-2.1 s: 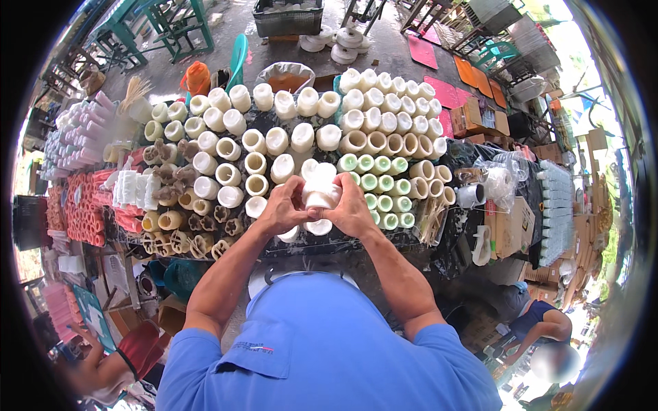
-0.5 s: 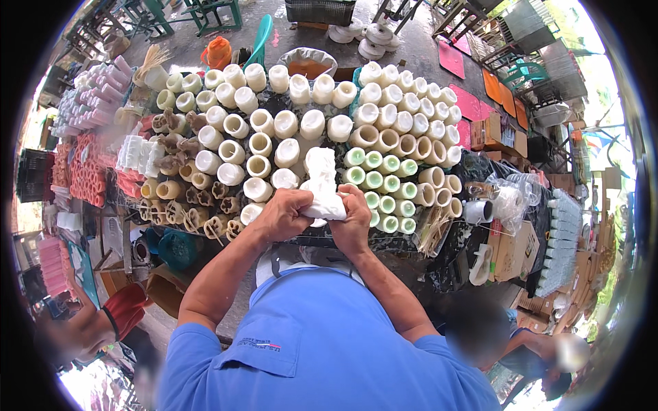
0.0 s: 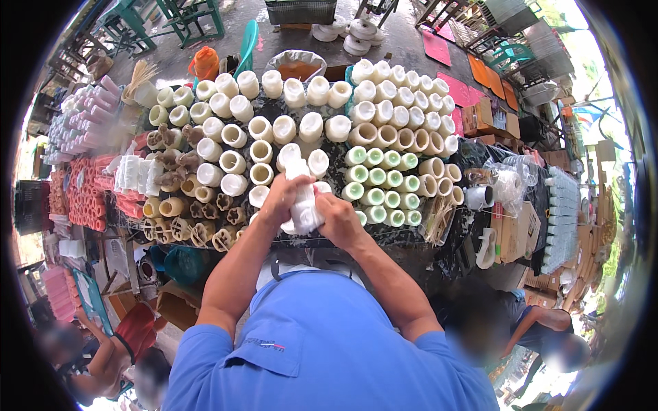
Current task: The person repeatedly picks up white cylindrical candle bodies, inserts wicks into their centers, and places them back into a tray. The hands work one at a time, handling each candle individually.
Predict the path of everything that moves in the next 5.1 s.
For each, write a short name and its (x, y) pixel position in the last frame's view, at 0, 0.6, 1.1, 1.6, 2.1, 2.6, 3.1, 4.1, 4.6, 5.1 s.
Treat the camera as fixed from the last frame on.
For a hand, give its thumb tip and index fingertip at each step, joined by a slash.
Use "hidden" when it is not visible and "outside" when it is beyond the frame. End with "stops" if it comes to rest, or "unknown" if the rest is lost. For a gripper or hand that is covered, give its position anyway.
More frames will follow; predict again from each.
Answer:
white silicone candle mold: (305, 211) (313, 155) (301, 149) stops
white sculpted candle: (297, 173) (268, 141) (283, 157) (283, 194) (330, 203) (358, 213) (375, 224) (208, 192) (143, 170) (149, 174)
thin candle wick: hidden hidden hidden hidden (431, 220) (428, 223) (418, 209) (332, 188) (314, 193) (328, 187)
left hand: (308, 175)/(311, 175) (258, 119)/(275, 126) (290, 161)/(287, 141) (272, 166)/(285, 170) (333, 182)/(334, 180) (377, 224)/(372, 205) (384, 247)/(387, 224) (195, 177)/(205, 171) (155, 167)/(140, 160) (162, 162)/(152, 156)
right hand: (319, 217)/(322, 208) (319, 178)/(325, 168) (286, 186)/(304, 154) (433, 224)/(433, 226) (427, 228)/(429, 232) (425, 234)/(425, 235) (412, 229)/(409, 229) (335, 216)/(333, 213) (317, 218)/(317, 215) (326, 214)/(325, 209)

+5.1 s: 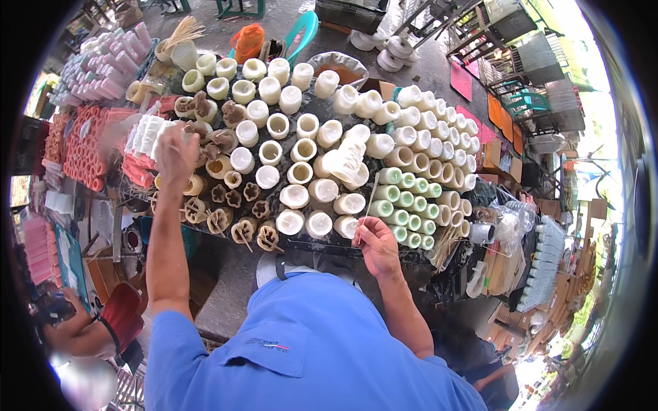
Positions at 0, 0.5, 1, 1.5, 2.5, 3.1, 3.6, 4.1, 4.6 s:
white silicone candle mold: (345, 161) (353, 164) (369, 168) (363, 186) (387, 259) (384, 258) (384, 258) (385, 249) (376, 265)
thin candle wick: (369, 201) (377, 165) (384, 177) (393, 193) (438, 245) (422, 244) (419, 234) (424, 237) (385, 236)
left hand: (194, 134)/(183, 124) (345, 166)/(347, 160) (350, 186)/(353, 175) (371, 193)/(360, 162) (379, 274)/(397, 233) (376, 271)/(395, 231) (379, 273)/(396, 231) (385, 272)/(389, 235) (391, 236)/(386, 238)
right hand: (362, 227)/(361, 222) (351, 181)/(359, 173) (366, 187)/(377, 174) (363, 226)/(372, 203) (410, 266)/(419, 259) (404, 262)/(410, 257) (400, 260)/(406, 257) (411, 254)/(414, 249) (385, 266)/(394, 248)

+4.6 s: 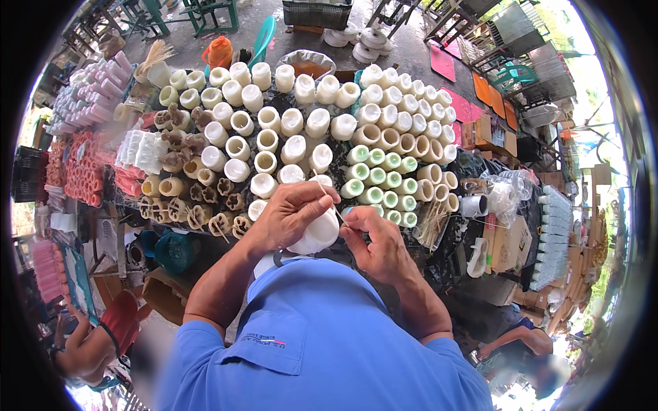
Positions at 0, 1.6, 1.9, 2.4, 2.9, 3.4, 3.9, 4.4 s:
white silicone candle mold: (317, 230) (311, 218) (313, 215) (314, 213) (317, 214) (316, 214) (315, 217) (314, 221)
thin candle wick: (331, 202) (329, 218) (328, 214) (327, 208) (327, 210) (327, 212) (331, 213) hidden
left hand: (331, 199)/(333, 205) (313, 233)/(316, 201) (317, 228)/(320, 196) (318, 228)/(322, 187) (319, 232)/(326, 182) (322, 232)/(322, 188) (330, 237)/(314, 195) (324, 244)/(313, 207)
right hand: (338, 236)/(345, 216) (336, 220)/(334, 214) (337, 215)/(337, 211) (339, 218)/(333, 210) (343, 220)/(336, 207) (339, 219)/(336, 211) (337, 228)/(335, 211) (333, 238)/(325, 223)

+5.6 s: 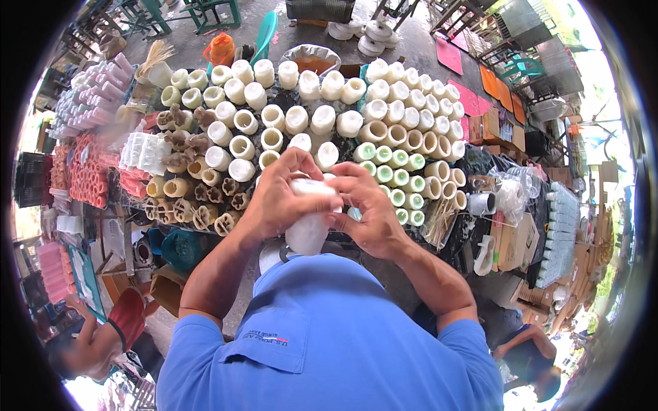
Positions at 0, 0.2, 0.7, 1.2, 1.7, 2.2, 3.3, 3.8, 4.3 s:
white silicone candle mold: (309, 214) (305, 189) (325, 167) (327, 171) (325, 170) (316, 172) (326, 188) (319, 194) (329, 186)
left hand: (335, 203)/(313, 175) (309, 153)/(303, 155) (312, 193)/(299, 169) (309, 165)/(317, 160) (306, 164)/(315, 161) (306, 165)/(311, 162) (313, 183)/(316, 173) (301, 181)/(309, 180) (315, 199)/(311, 167)
right hand: (323, 234)/(326, 185) (316, 232)/(327, 187) (332, 187)/(334, 174) (342, 169)/(342, 163) (338, 167)/(335, 162) (335, 171)/(331, 159) (333, 172)/(331, 168) (332, 184)/(326, 181) (336, 175)/(320, 169)

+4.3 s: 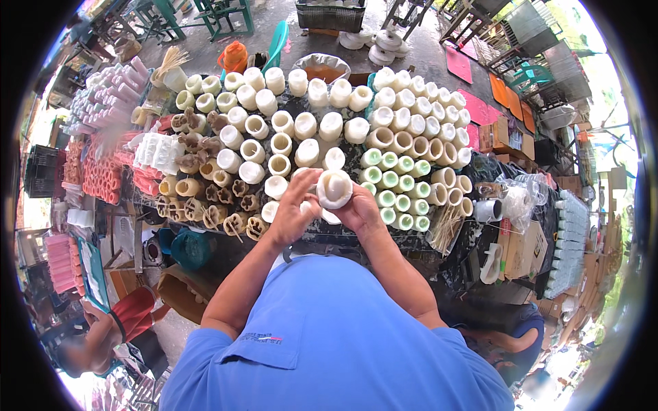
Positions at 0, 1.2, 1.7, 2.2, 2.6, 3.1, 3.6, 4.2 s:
white silicone candle mold: (334, 189) (320, 195) (320, 203) (323, 208) (325, 207) (322, 204) (294, 179) (299, 188)
left hand: (319, 200)/(317, 170) (330, 210)/(318, 178) (317, 214)/(320, 203) (328, 228)/(329, 189) (336, 232)/(333, 186) (333, 215)/(332, 188) (269, 158)/(289, 154) (271, 165)/(292, 160)
right hand: (342, 179)/(326, 172) (329, 207)/(338, 186) (331, 216)/(331, 206) (338, 207)/(342, 205) (351, 192)/(348, 195) (348, 184)/(343, 187) (330, 207)/(330, 199) (307, 202)/(307, 194)

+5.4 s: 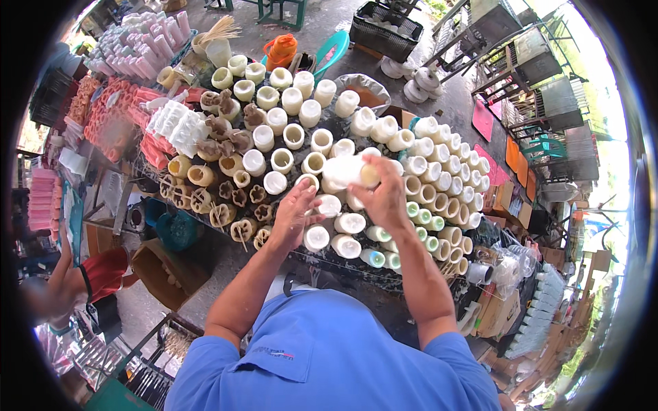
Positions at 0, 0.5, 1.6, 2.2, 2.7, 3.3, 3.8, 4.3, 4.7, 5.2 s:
white silicone candle mold: (350, 172) (333, 124) stops
white silicone candle mold: (347, 103) (347, 103) (384, 112) (345, 212) (336, 208) (331, 207) (336, 208) (352, 202) (359, 219) (368, 224)
left hand: (311, 190)/(311, 185) (272, 209)/(275, 203) (313, 212)/(303, 176) (333, 224)/(330, 206) (324, 203)/(328, 204) (319, 197)/(323, 202) (320, 193)/(313, 200) (330, 197)/(353, 181) (343, 257)/(354, 185) (342, 254)/(355, 205)
right hand: (352, 186)/(364, 158) (340, 134)/(337, 116) (380, 113)/(400, 103) (335, 215)/(354, 202) (350, 205)/(345, 206) (344, 206)/(340, 200) (351, 203)/(346, 212) (365, 199)/(350, 202) (376, 217)/(379, 193) (351, 261)/(386, 212)

